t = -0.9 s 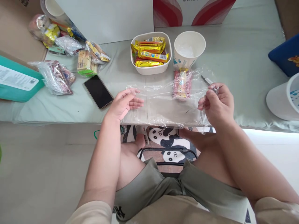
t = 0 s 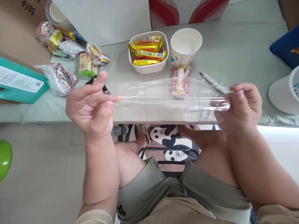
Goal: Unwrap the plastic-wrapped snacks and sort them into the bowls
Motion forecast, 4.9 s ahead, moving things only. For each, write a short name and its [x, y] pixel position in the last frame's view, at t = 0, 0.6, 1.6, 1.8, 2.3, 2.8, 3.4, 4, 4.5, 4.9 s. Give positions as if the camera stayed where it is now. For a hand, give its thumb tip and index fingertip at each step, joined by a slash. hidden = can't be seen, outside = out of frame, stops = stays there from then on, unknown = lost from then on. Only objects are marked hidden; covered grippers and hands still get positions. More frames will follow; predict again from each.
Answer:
clear plastic wrap sheet: [168, 100] [177, 98] [161, 102] [162, 96] [165, 95] [166, 103] [164, 103] [165, 104] [154, 111] [145, 104]
left hand: [113, 98]/[99, 87] [131, 83]/[120, 68] [132, 96]/[125, 86] [126, 91]/[121, 84] [136, 98]/[134, 94] [136, 103]/[129, 93] [134, 106]/[132, 104] [136, 103]/[135, 94] [129, 112]/[130, 94] [116, 96]/[113, 87]
right hand: [236, 90]/[229, 93] [241, 91]/[237, 83] [192, 103]/[192, 102] [200, 97]/[200, 96] [195, 102]/[203, 101] [192, 108]/[200, 105] [194, 105]/[200, 103] [197, 107]/[199, 102] [169, 109]/[170, 85] [149, 105]/[160, 109]

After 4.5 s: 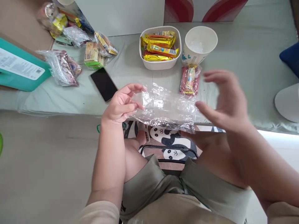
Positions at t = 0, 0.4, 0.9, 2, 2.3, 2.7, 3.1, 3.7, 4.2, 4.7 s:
clear plastic wrap sheet: [164, 108] [156, 101] [171, 96] [172, 89] [167, 97] [159, 98] [158, 93] [160, 100] [161, 105] [164, 107]
left hand: [138, 107]/[140, 89] [126, 91]/[122, 80] [169, 95]/[171, 90] [159, 104]/[160, 94] [153, 98]/[150, 77] [147, 94]/[140, 77] [150, 94]/[137, 85] [156, 100]/[156, 96] [154, 102]/[157, 99] [151, 93]/[154, 97]
right hand: [181, 107]/[185, 83] [161, 102]/[171, 107] [178, 85]/[182, 95] [183, 101]/[194, 64] [190, 86]/[193, 67] [168, 97]/[181, 66] [172, 94]/[174, 81] [170, 100]/[173, 99] [171, 100]/[168, 102] [182, 97]/[174, 107]

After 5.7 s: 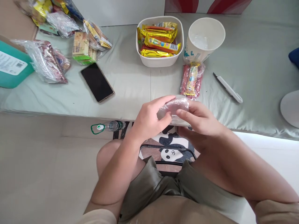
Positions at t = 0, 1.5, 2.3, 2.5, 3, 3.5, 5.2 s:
clear plastic wrap sheet: [174, 106] [206, 35] stops
bunch of red and yellow snack bars: [192, 80] [192, 80] [180, 92] [178, 97] [181, 91] [184, 94] [183, 94]
clear plastic wrap sheet: [192, 82] [192, 82] [183, 97] [182, 101] [183, 92] [187, 95] [184, 95]
white utility knife: [228, 88] [228, 88] [228, 88] [228, 88] [228, 88] [225, 86] [198, 123]
left hand: [169, 112]/[177, 99] [177, 90]/[174, 97] [166, 85]/[166, 84] [167, 88]/[160, 72] [185, 109]/[183, 86] [184, 98]/[180, 83] [180, 96]/[179, 86]
right hand: [173, 111]/[172, 116] [213, 32]/[206, 36] [189, 109]/[180, 113] [188, 115]/[182, 118] [182, 99]/[188, 100] [225, 91]/[227, 89] [191, 122]/[190, 118]

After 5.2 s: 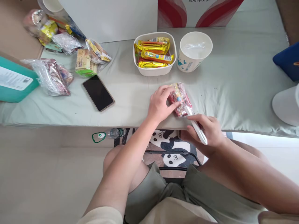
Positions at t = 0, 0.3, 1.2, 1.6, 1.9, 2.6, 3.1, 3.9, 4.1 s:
bunch of red and yellow snack bars: [180, 100] [181, 101] [177, 106] [171, 105] stops
clear plastic wrap sheet: [181, 101] [182, 102] [176, 106] [172, 106] [172, 106] [173, 98] [170, 98] [173, 104] [172, 108]
white utility knife: [196, 127] [202, 117] [217, 91] stops
left hand: [177, 102]/[175, 93] [178, 104]/[179, 90] [153, 103]/[156, 98] [140, 100]/[142, 98] [156, 108]/[159, 103] [134, 84]/[133, 81] [153, 106]/[155, 96] [152, 134]/[150, 140] [156, 112]/[157, 116]

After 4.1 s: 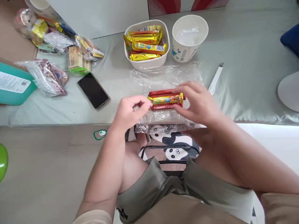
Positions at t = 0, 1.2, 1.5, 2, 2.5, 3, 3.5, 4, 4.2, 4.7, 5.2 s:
bunch of red and yellow snack bars: [165, 100] [161, 97] [172, 85] [168, 39] [140, 40] [140, 37] [147, 43] stops
clear plastic wrap sheet: [167, 97] [167, 97] [167, 97] [167, 97] [167, 97] [167, 97] [167, 97] [167, 104] [167, 103] [164, 97] [171, 90]
left hand: [149, 106]/[150, 110] [152, 105]/[152, 93] [153, 106]/[149, 87] [157, 98]/[158, 89] [159, 100]/[160, 94] [160, 100]/[162, 95] [149, 99]/[151, 96] [152, 106]/[153, 102] [145, 104]/[150, 100] [147, 122]/[155, 108] [127, 93]/[129, 97]
right hand: [176, 103]/[171, 94] [168, 102]/[162, 92] [171, 94]/[171, 86] [163, 52]/[163, 39] [140, 55]/[131, 41] [133, 53]/[128, 38] [184, 120]/[180, 114] [197, 121]/[189, 121] [197, 103]/[193, 109] [200, 81]/[197, 85] [206, 82]/[201, 89]

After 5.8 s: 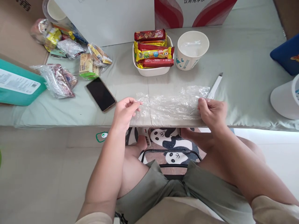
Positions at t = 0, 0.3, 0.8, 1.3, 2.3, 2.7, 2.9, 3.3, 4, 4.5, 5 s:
clear plastic wrap sheet: [170, 106] [166, 109] [165, 109] [168, 108] [177, 100] [172, 110] [172, 105] [174, 105] [170, 105] [171, 107] [173, 108]
left hand: [140, 104]/[134, 105] [137, 103]/[130, 96] [132, 113]/[135, 104] [155, 122]/[157, 116] [156, 124]/[162, 126] [153, 126]/[167, 115] [163, 117]/[166, 118] [163, 110]/[157, 97] [164, 119]/[167, 112] [164, 117]/[165, 112] [161, 112]/[161, 101]
right hand: [198, 97]/[201, 112] [195, 102]/[205, 113] [193, 104]/[198, 101] [177, 121]/[178, 112] [172, 123]/[167, 121] [182, 118]/[184, 120] [182, 113]/[182, 114] [183, 104]/[189, 89] [172, 124]/[168, 113] [179, 119]/[176, 114] [184, 105]/[185, 98]

